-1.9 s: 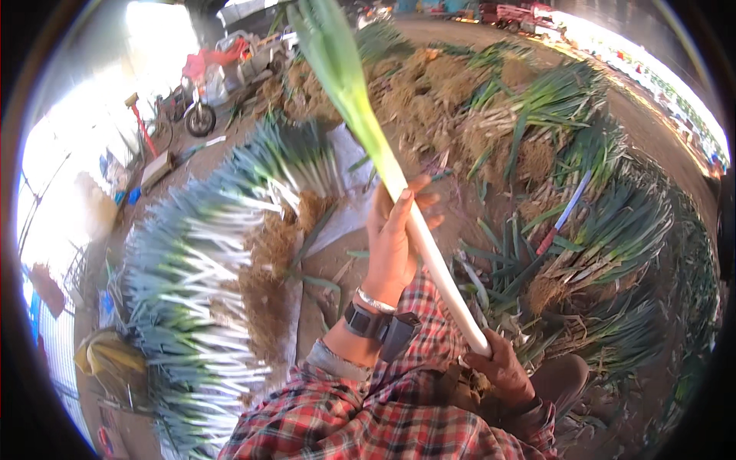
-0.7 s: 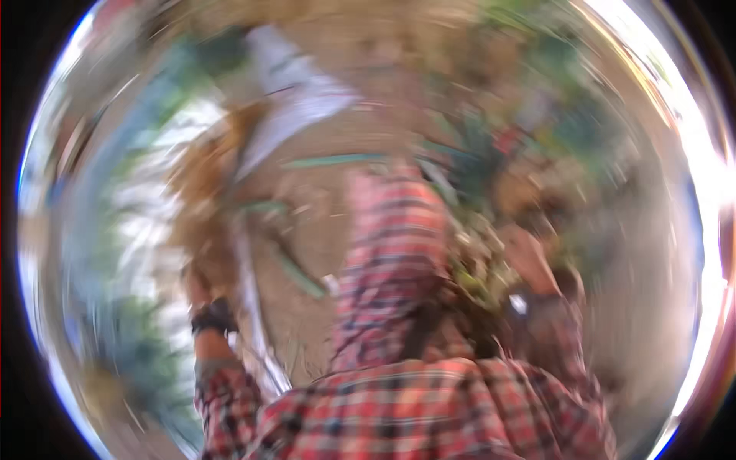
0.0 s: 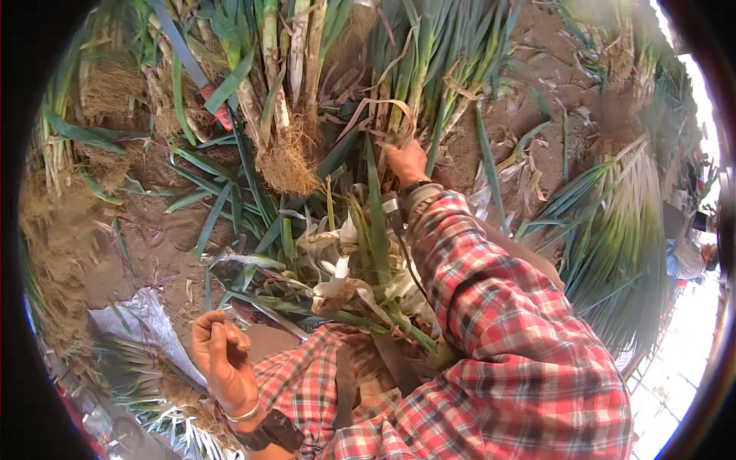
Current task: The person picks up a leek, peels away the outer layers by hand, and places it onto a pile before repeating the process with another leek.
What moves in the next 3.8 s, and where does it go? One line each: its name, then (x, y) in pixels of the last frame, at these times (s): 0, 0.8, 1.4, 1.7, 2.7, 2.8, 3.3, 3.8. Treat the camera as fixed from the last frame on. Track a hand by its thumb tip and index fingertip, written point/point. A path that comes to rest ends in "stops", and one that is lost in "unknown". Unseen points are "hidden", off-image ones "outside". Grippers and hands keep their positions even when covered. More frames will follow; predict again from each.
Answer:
leek: (412, 109) (383, 128) (183, 342) (136, 387) outside outside outside outside
left hand: (217, 326)/(219, 316) (234, 301)/(241, 292) (223, 426)/(196, 381) (286, 447)/(263, 422) outside/(127, 444) unknown
right hand: (393, 146)/(405, 150) (364, 156)/(356, 157) (334, 368)/(330, 349) (326, 390)/(305, 380) outside outside/(274, 459) outside/(296, 435) outside

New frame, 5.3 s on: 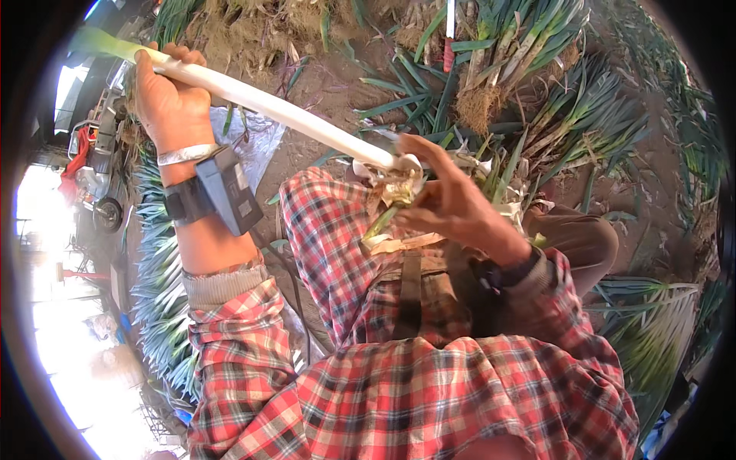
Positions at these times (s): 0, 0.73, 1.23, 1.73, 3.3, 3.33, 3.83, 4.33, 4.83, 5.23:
leek: (236, 92) (200, 103) (202, 148) (134, 271) hidden hidden hidden hidden hidden hidden
leek: hidden hidden hidden hidden (552, 66) (543, 65) (466, 54) (411, 95) (402, 94) (420, 89)
left hand: (141, 58)/(160, 46) (123, 83)/(134, 77) (182, 133)/(187, 132) (114, 278)/(116, 279) (481, 65)/(479, 70) (490, 54)/(490, 60) (456, 2)/(454, 2) (417, 52)/(413, 54) (392, 49)/(397, 53) (423, 99)/(431, 81)
right hand: (408, 220)/(408, 149) (426, 179)/(409, 145) (439, 201)/(436, 169) (215, 268)/(200, 243) (518, 118)/(518, 118) (513, 124)/(512, 122) (474, 95)/(471, 63) (424, 128)/(430, 107) (434, 193)/(433, 167) (431, 188)/(442, 159)

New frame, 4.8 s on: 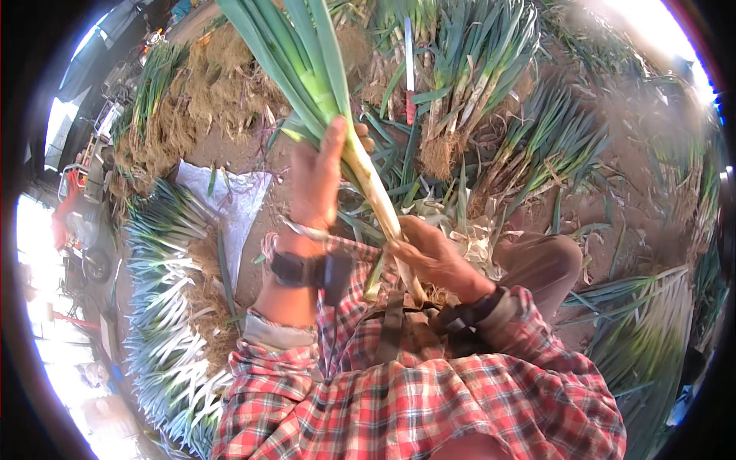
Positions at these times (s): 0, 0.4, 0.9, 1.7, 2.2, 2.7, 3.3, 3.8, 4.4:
leek: (359, 161) (374, 154) (392, 157) (394, 163) (387, 157) (353, 175) (364, 182) (353, 185) (231, 163)
left hand: (345, 125)/(352, 125) (374, 166)/(382, 147) (390, 175)/(395, 152) (378, 183)/(391, 162) (368, 175)/(376, 175) (315, 98)/(358, 103) (357, 113)/(368, 122) (326, 102)/(345, 116) (150, 95)/(180, 94)
right hand: (396, 243)/(394, 220) (393, 239)/(402, 212) (403, 239)/(400, 219) (403, 240)/(400, 224) (400, 246)/(409, 235) (388, 237)/(397, 185) (394, 222)/(406, 222) (415, 222)/(420, 227) (479, 280)/(480, 275)

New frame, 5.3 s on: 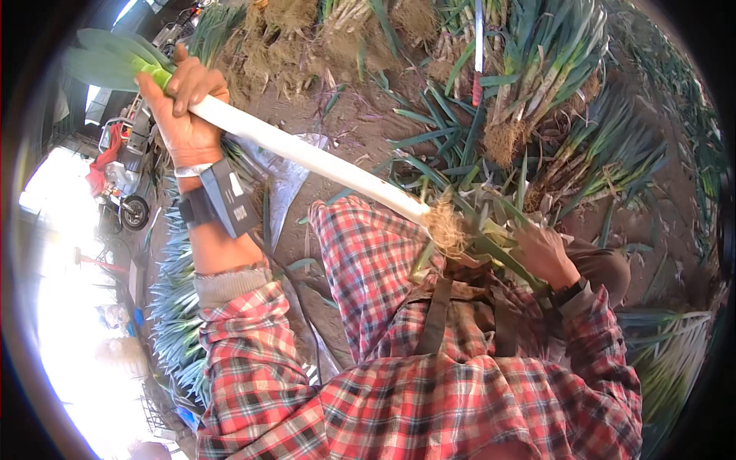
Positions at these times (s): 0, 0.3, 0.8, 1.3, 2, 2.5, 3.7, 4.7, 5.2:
leek: (253, 129) (281, 132) (336, 131) (375, 161) (340, 177) (319, 169) (334, 158) (343, 190) (355, 199)
left hand: (134, 79)/(181, 49) (131, 74)/(196, 24) (222, 23)/(296, 11) (334, 42)/(360, 52) (240, 93)/(275, 92) (198, 82)/(233, 80) (181, 93)/(226, 74) (197, 117)/(215, 124) (188, 122)/(201, 131)
right hand: (516, 247)/(516, 239) (428, 226)/(427, 191) (423, 239)/(435, 220) (420, 254)/(427, 241) (513, 297)/(516, 282) (443, 259)/(460, 247) (463, 251)/(483, 231) (483, 250)/(485, 228) (499, 239)/(502, 236)

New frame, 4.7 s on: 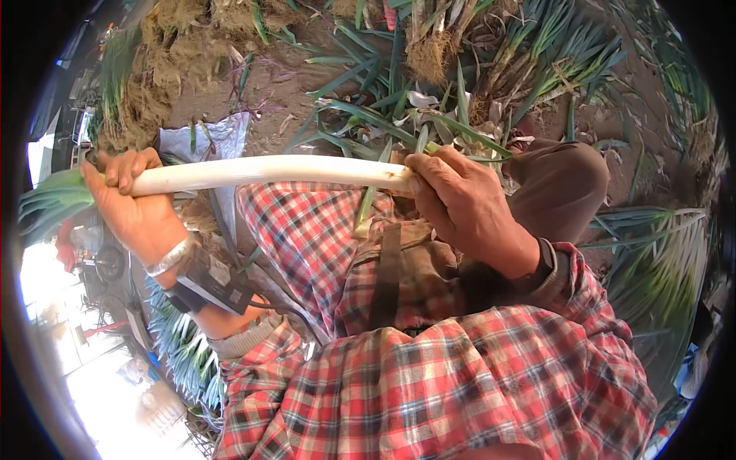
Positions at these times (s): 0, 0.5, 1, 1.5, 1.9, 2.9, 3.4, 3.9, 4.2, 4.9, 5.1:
leek: (219, 174) (231, 180) (197, 184) (178, 206) (154, 171) hidden hidden hidden hidden hidden hidden
leek: hidden hidden hidden hidden hidden (530, 60) (510, 37) outside outside outside (201, 18)
left hand: (84, 166)/(102, 161) (73, 180)/(84, 181) (85, 194)/(97, 198) (109, 218)/(122, 188) (283, 211)/(281, 188) (327, 72)/(331, 65) (381, 66)/(383, 70) outside outside (222, 29)/(236, 40) outside
right hand: (418, 186)/(412, 160) (441, 166)/(444, 162) (437, 206)/(417, 176) (406, 214)/(385, 158) (335, 255)/(325, 231) (492, 80)/(490, 83) (495, 65)/(496, 71) (422, 99)/(436, 90) (420, 109)/(438, 86) (382, 116)/(398, 79) (356, 184)/(355, 130)

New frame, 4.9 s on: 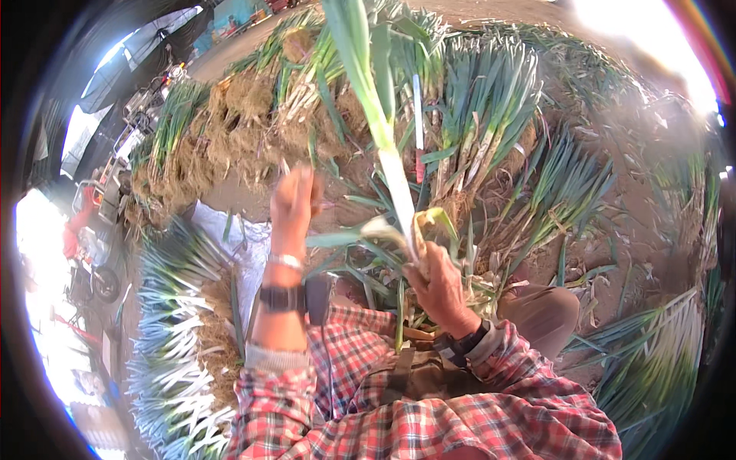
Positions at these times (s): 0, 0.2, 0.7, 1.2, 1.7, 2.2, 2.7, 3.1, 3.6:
leek: (388, 155) (332, 195) (367, 238) (364, 246) (383, 261) (390, 271) (360, 266) (344, 270) (375, 285)
left hand: (311, 175)/(315, 184) (308, 117)/(316, 123) (358, 172)/(363, 168) (318, 194)/(344, 195) (367, 212)/(365, 205) (380, 215)/(367, 209) (334, 200)/(343, 198) (246, 197)/(284, 199) (245, 240)/(300, 248)
right hand: (409, 271)/(423, 246) (385, 316)/(390, 279) (363, 245)/(361, 210) (444, 290)/(448, 277) (387, 285)/(396, 277) (402, 295)/(407, 289) (444, 340)/(447, 335) (396, 298)/(402, 291) (382, 310)/(390, 304)

